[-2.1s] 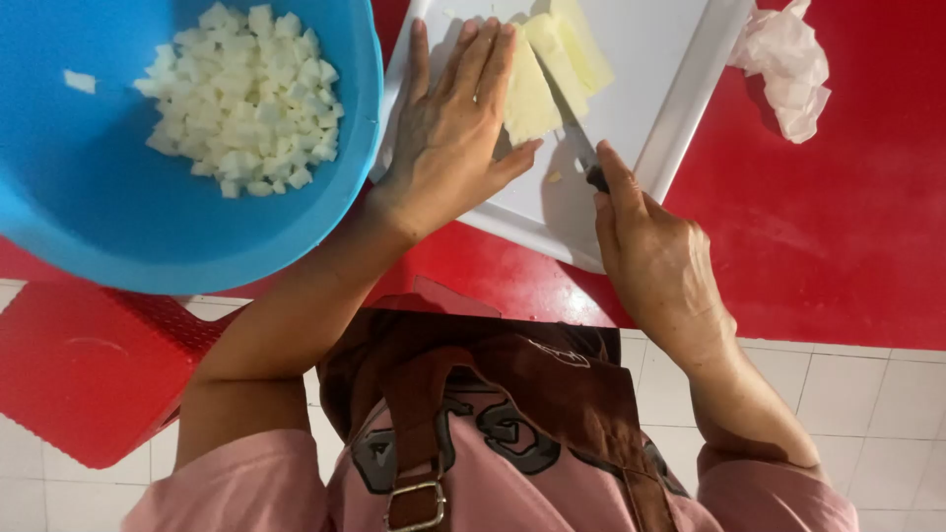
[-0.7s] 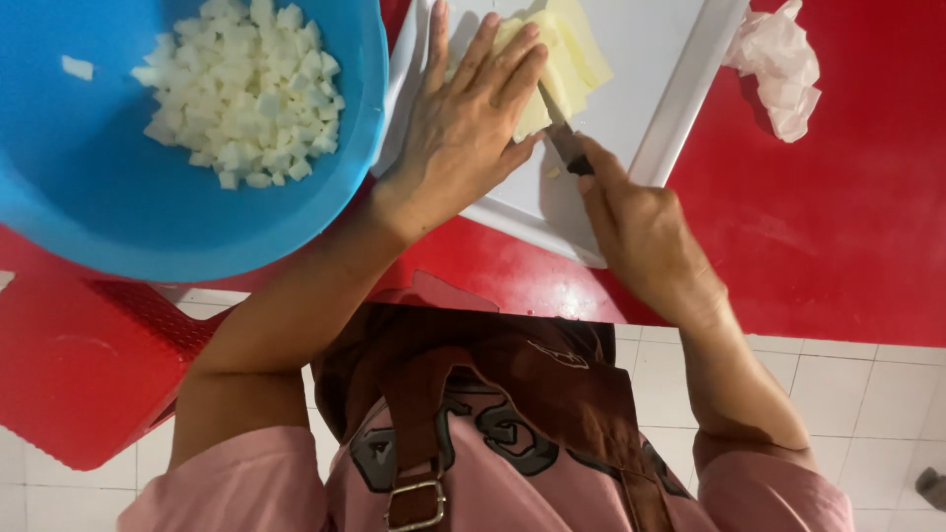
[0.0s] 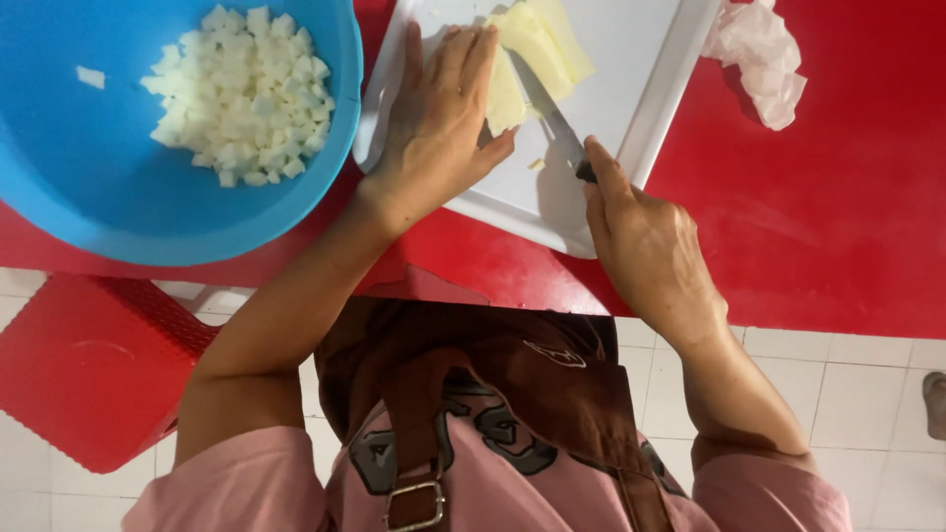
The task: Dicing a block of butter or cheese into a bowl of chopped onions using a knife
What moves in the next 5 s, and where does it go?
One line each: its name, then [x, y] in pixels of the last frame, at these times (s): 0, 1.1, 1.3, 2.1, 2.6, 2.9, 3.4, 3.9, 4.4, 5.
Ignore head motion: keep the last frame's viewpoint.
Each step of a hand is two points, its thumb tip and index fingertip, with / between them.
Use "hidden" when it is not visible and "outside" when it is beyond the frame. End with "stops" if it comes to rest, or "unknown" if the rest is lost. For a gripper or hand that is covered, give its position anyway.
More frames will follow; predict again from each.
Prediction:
black-handled knife: [565, 136] [535, 126] [533, 128] [535, 130] [547, 129] [525, 131] [525, 137] [525, 137] [529, 147] [522, 144]
left hand: [518, 130]/[493, 27] [515, 129]/[473, 39] [512, 135]/[474, 42] [517, 128]/[499, 37] [504, 137]/[462, 60] [503, 137]/[459, 71] [504, 130]/[490, 68] [509, 129]/[492, 71] [510, 128]/[490, 55] [494, 127]/[455, 76]
right hand: [592, 198]/[596, 145] [566, 184]/[559, 130] [574, 188]/[559, 131] [556, 175]/[547, 133] [571, 192]/[573, 139] [552, 189]/[549, 136] [542, 184]/[543, 134] [544, 183]/[542, 135] [556, 203]/[555, 151] [552, 200]/[548, 149]

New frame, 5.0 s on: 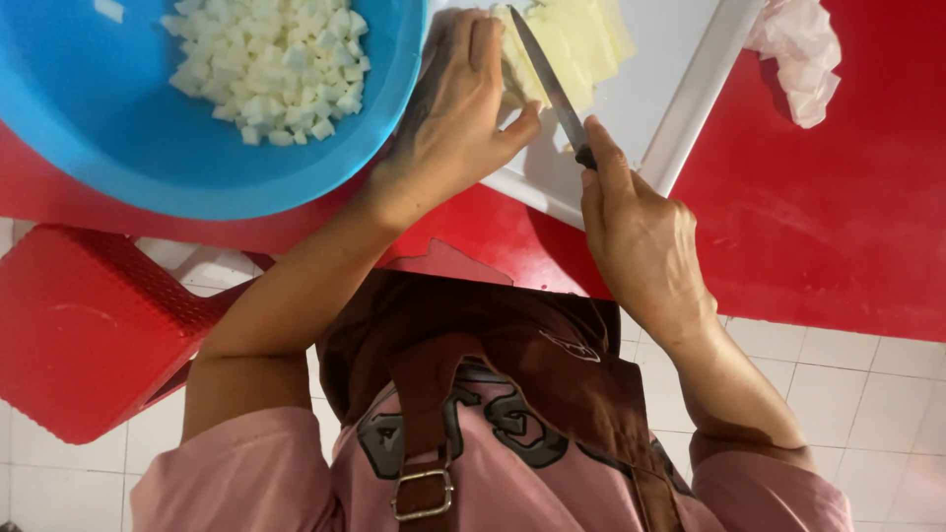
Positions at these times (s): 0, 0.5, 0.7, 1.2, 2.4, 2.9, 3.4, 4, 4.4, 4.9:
black-handled knife: [569, 121] [555, 121] [550, 121] [557, 111] [587, 118] [593, 121] [615, 112] [576, 106] [378, 111] [360, 80]
pale yellow slice of cheese-like food: hidden hidden hidden hidden [515, 52] [518, 59] [530, 56] [422, 73] [254, 74] [206, 68]
left hand: [538, 103]/[505, 45] [537, 101]/[503, 45] [538, 100]/[502, 39] [523, 99]/[511, 40] [512, 60]/[517, 11] [514, 77]/outside [556, 68]/[535, 77] [411, 89]/[409, 29] [218, 50]/[236, 78] [123, 41]/[143, 3]
right hand: [594, 181]/[597, 127] [590, 170]/[585, 122] [573, 171]/[577, 120] [585, 156]/[572, 129] [612, 170]/[609, 124] [621, 173]/[615, 126] [643, 165]/[637, 119] [606, 178]/[607, 104] [439, 148]/[394, 95] [428, 110]/[368, 61]

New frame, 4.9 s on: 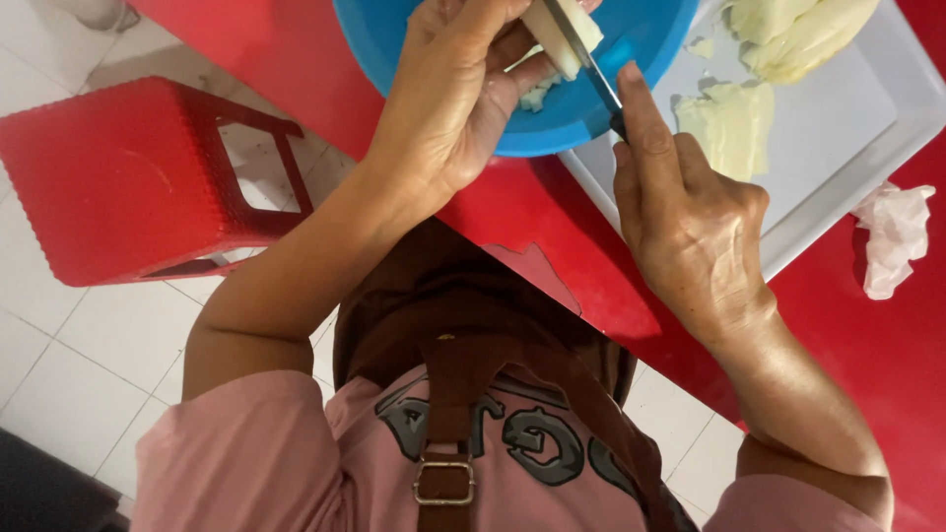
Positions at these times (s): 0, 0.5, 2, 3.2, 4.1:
black-handled knife: [605, 93] [612, 89] [671, 91] [628, 91] [631, 86]
pale yellow slice of cheese-like food: [560, 30] [577, 28] [529, 33] [499, 28] [486, 22]
left hand: outside outside outside outside [510, 4]/outside
right hand: [634, 142]/[635, 83] [639, 147]/[638, 83] [693, 157]/[712, 92] [656, 150]/[667, 93] [666, 148]/[674, 87]

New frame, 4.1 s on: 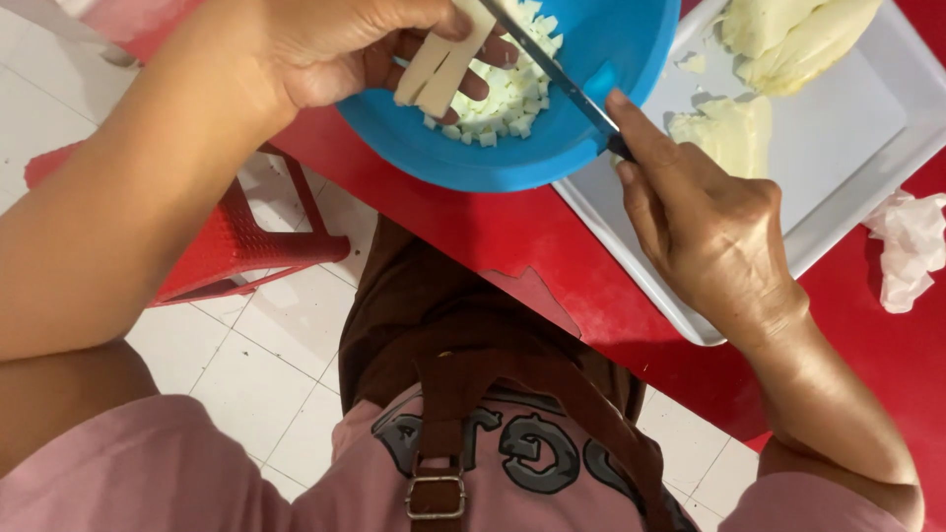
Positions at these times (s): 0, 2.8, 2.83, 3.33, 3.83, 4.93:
pale yellow slice of cheese-like food: [446, 56] hidden hidden hidden hidden [462, 25]

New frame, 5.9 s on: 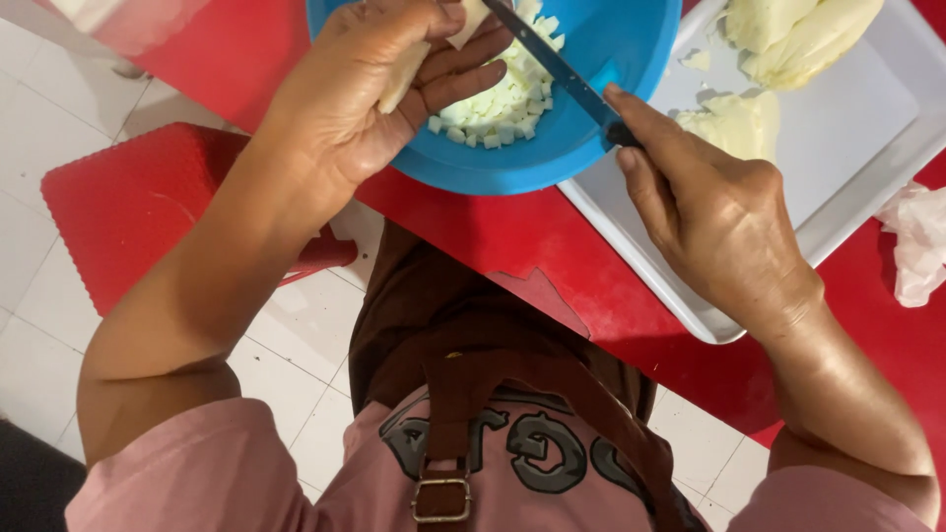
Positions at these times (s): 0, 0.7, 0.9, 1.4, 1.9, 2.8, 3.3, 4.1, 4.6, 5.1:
black-handled knife: [590, 102] [589, 102] [574, 109] [574, 114] [604, 91] [626, 91] [611, 98] [574, 103] [566, 101] [565, 102]
pale yellow slice of cheese-like food: [466, 22] [455, 20] [459, 21] [450, 20] [438, 18] [423, 16] [452, 20] [501, 22] stops
left hand: [464, 25]/outside [461, 12]/[464, 7] [462, 25]/[460, 21] [466, 8]/[461, 14] outside [429, 17]/[430, 7] [470, 1]/outside [483, 14]/outside [486, 20]/outside [488, 19]/outside
right hand: [629, 160]/[627, 96] [627, 164]/[626, 99] [619, 169]/[614, 107] [618, 172]/[612, 110] [635, 152]/[633, 90] [660, 146]/[652, 90] [640, 145]/[639, 89] [601, 163]/[605, 100] [593, 158]/[596, 100] [591, 166]/[595, 96]

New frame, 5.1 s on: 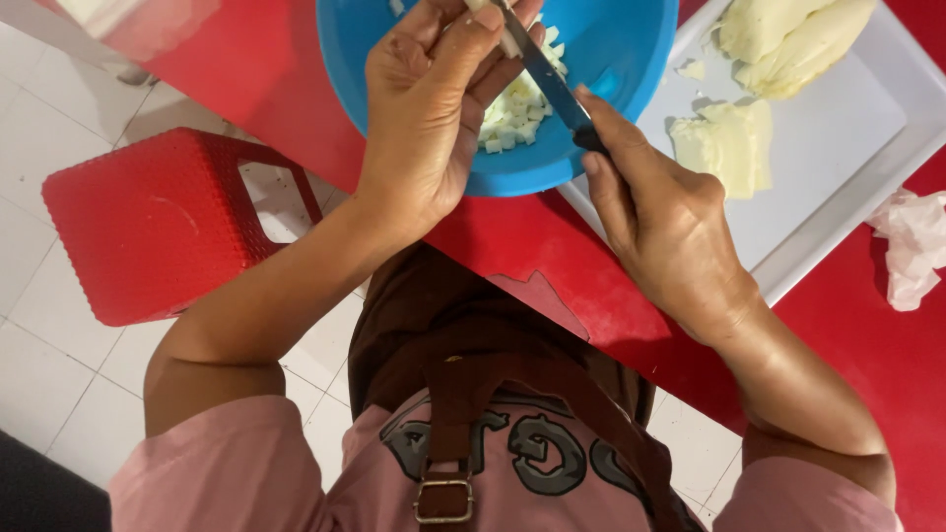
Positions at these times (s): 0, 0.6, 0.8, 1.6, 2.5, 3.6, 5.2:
black-handled knife: [565, 103] [596, 94] [599, 90] [582, 106] stops
pale yellow slice of cheese-like food: [500, 27] [480, 43] [474, 38] [457, 36] [453, 33] [450, 32] [468, 16]
left hand: [492, 22]/[501, 1] [484, 20]/outside [477, 35]/[495, 19] [468, 35]/[495, 36] [470, 26]/[446, 54] [450, 46]/[462, 37] [467, 31]/[507, 1]
right hand: [589, 166]/[593, 98] [618, 154]/[609, 96] [628, 153]/[621, 95] [624, 160]/[618, 107] [617, 165]/[615, 104] stops

